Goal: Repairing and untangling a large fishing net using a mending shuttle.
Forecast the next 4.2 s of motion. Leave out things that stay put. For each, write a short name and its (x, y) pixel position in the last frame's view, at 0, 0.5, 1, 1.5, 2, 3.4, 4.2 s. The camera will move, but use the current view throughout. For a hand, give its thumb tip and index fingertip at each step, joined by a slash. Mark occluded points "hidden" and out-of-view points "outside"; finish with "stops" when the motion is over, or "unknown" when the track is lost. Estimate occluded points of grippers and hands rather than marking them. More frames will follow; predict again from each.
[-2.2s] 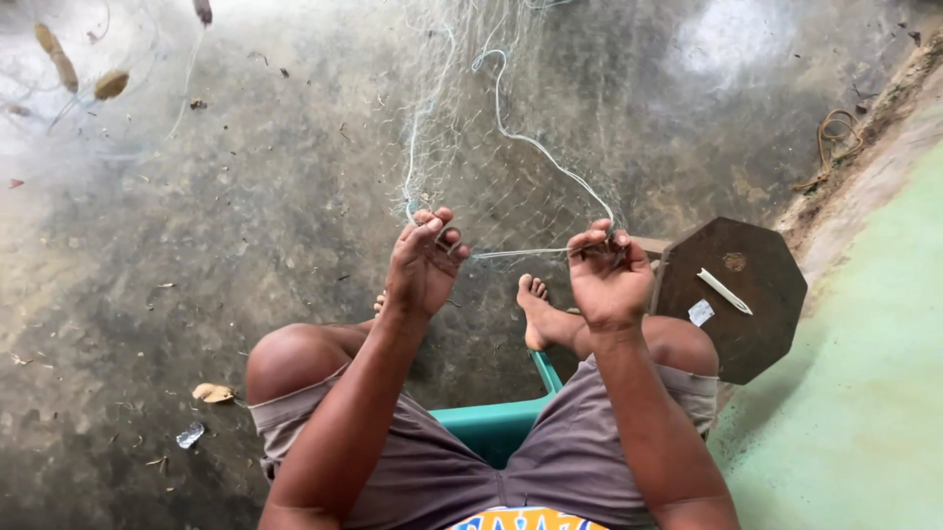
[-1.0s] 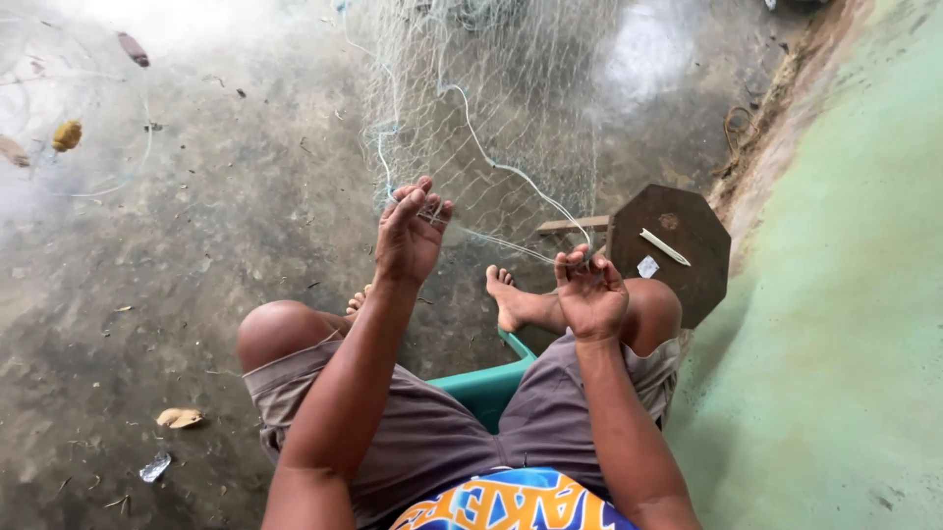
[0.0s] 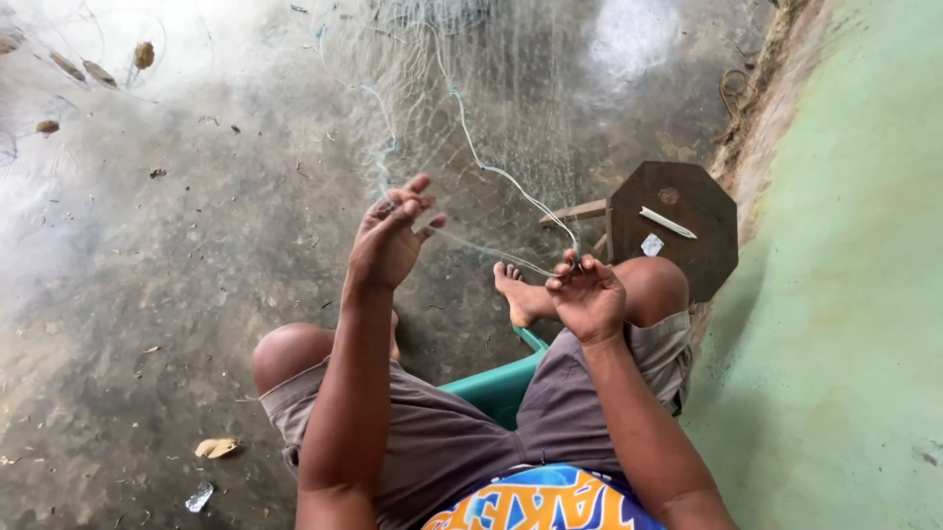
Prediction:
white mesh fishing net with blue cord: (479, 132) (465, 140) (470, 149) (472, 143) (479, 150) (401, 145) (403, 140)
small dark cutting blade: hidden hidden hidden hidden hidden (506, 229) (464, 205)
left hand: (417, 204)/(415, 203) (425, 210)/(401, 219) (430, 216)/(428, 205) (445, 228)/(436, 213) (452, 230)/(443, 219) (441, 223)/(424, 215) (450, 221)/(430, 210)
right hand: (598, 263)/(591, 268) (587, 257)/(582, 261) (595, 253)/(589, 257) (603, 241)/(597, 243) (605, 233)/(598, 235) (506, 217)/(501, 212) (468, 208)/(472, 204)

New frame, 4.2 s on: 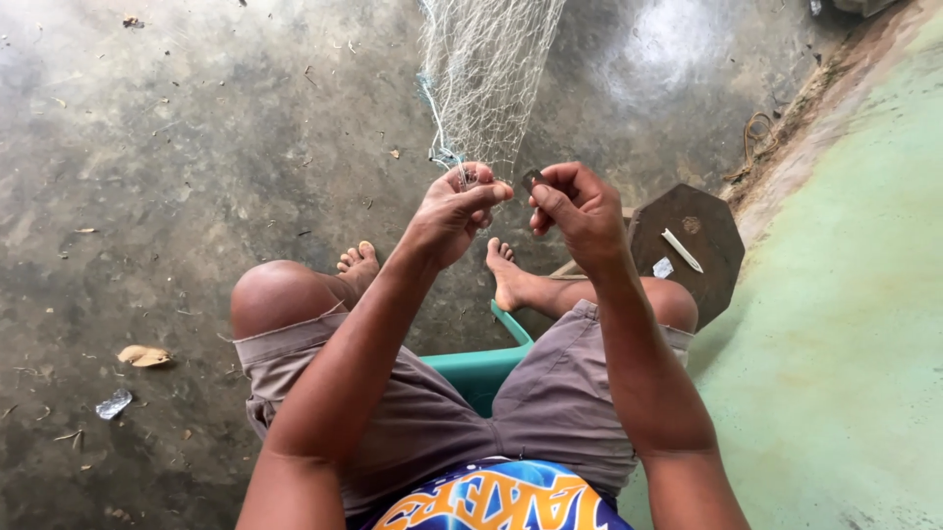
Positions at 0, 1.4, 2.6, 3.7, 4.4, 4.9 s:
small dark cutting blade: (532, 181) (550, 163) (540, 178) (537, 181) hidden hidden
left hand: (507, 192)/(486, 173) (520, 201)/(508, 178) (521, 211)/(508, 182) (503, 191)/(487, 170) (480, 180)/(478, 168) (473, 169)/(467, 165)
right hand: (537, 186)/(540, 182) (556, 169)/(552, 168) (549, 179)/(542, 173) (541, 181)/(539, 179) (558, 207)/(555, 210) (616, 238)/(613, 239)

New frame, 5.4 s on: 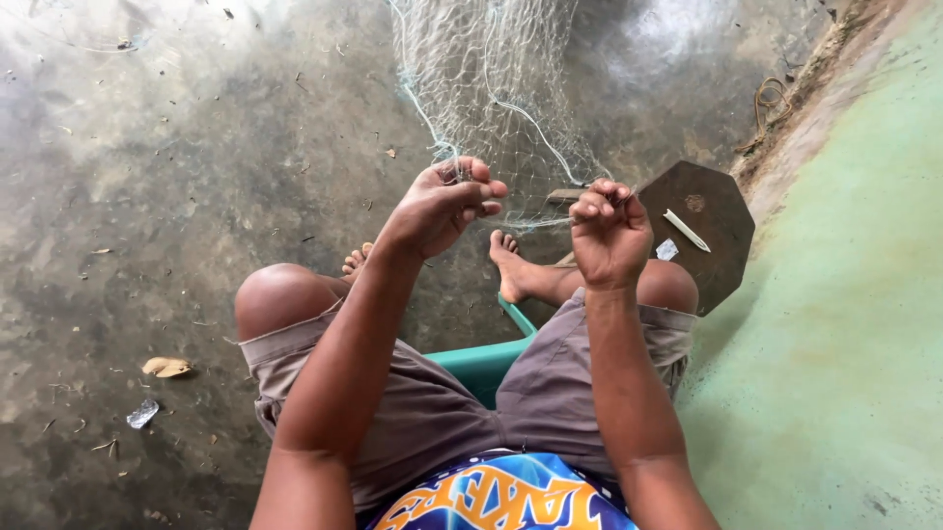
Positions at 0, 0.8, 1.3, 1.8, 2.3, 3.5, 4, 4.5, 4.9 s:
white mesh fishing net with blue cord: (494, 103) (473, 100) (465, 96) stops
small dark cutting blade: hidden (567, 198) (557, 197) (557, 198) (554, 196) (510, 192) stops
right hand: (631, 198)/(628, 198) (575, 200)/(569, 201) (566, 197)/(558, 201) (568, 197)/(560, 200) (559, 202)/(556, 205) (515, 199)/(522, 196) stops

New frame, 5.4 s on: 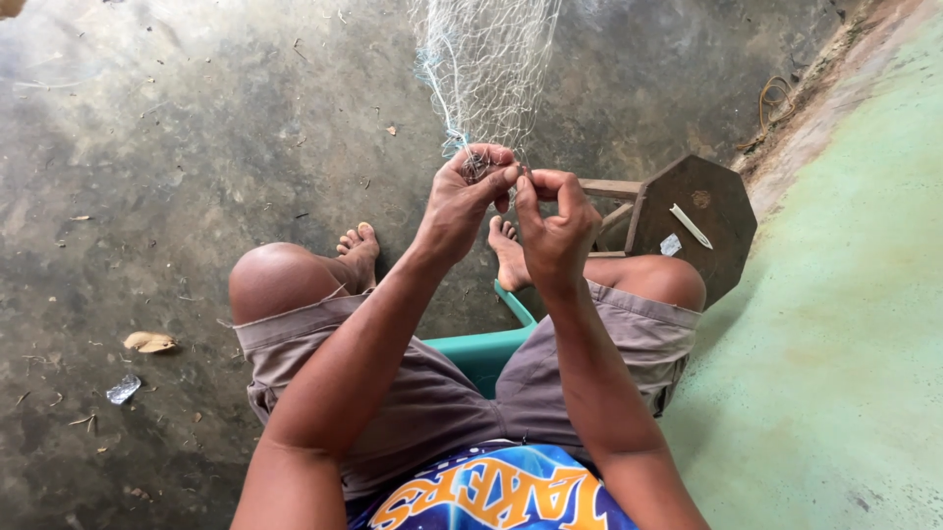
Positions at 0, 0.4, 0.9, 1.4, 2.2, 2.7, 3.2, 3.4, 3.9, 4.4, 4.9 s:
white mesh fishing net with blue cord: (486, 77) (482, 76) (481, 78) (486, 80) (488, 79) (485, 79) (485, 77) (483, 76) (479, 76) (475, 61) (466, 77)
left hand: (517, 170)/(509, 157) (516, 171)/(507, 155) (514, 169)/(505, 153) (515, 171)/(507, 153) (519, 175)/(510, 156) (519, 176)/(507, 155) (519, 176)/(507, 155) (518, 175)/(507, 154) (517, 173)/(505, 153) (501, 160)/(493, 150) (435, 138)/(430, 139)
right hand: (525, 177)/(532, 179) (528, 175)/(534, 178) (527, 174)/(531, 177) (532, 175)/(537, 174) (531, 175)/(537, 173) (531, 176)/(535, 174) (528, 176)/(533, 175) (529, 175)/(532, 174) (527, 174)/(532, 170) (743, 219)/(744, 212) (726, 279)/(721, 273)

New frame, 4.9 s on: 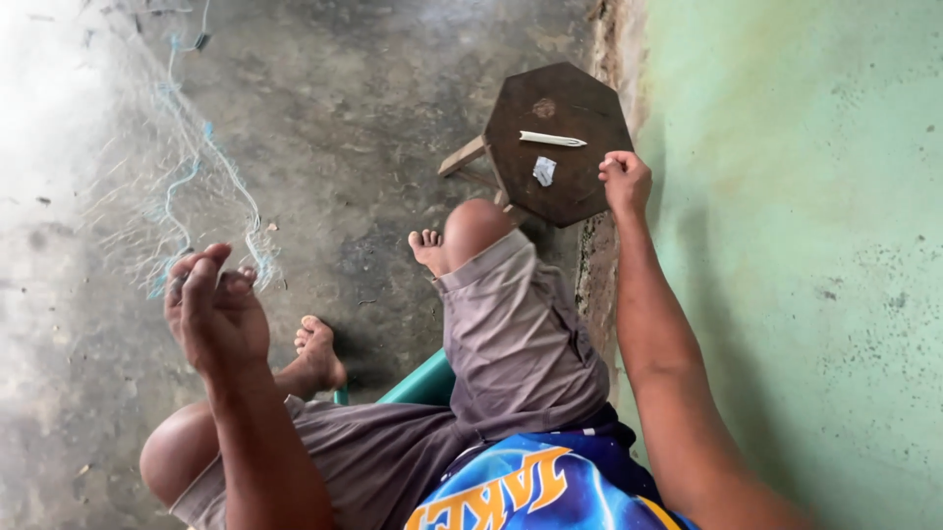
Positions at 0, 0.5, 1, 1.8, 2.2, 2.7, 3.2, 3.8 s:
white mesh fishing net with blue cord: (192, 199) (214, 182) (204, 193) (244, 199) (284, 165) (264, 172) (278, 135) (276, 102)
white mending shuttle: (553, 140) (554, 136) (709, 44) (515, 268) (527, 248) (520, 239) (531, 237) (518, 215)
left hand: (209, 262)/(202, 268) (221, 261)/(219, 261) (217, 291)/(228, 280) (258, 332)/(260, 322) (240, 314)/(236, 308) (254, 321)/(254, 319) (256, 253)/(262, 240) (215, 214)/(209, 216)
right hand: (611, 162)/(604, 159) (571, 148)/(573, 143) (701, 38)/(702, 54) (532, 230)/(524, 232) (544, 212)/(536, 212) (537, 202)/(529, 202) (548, 199)/(541, 198) (534, 180)/(528, 181)

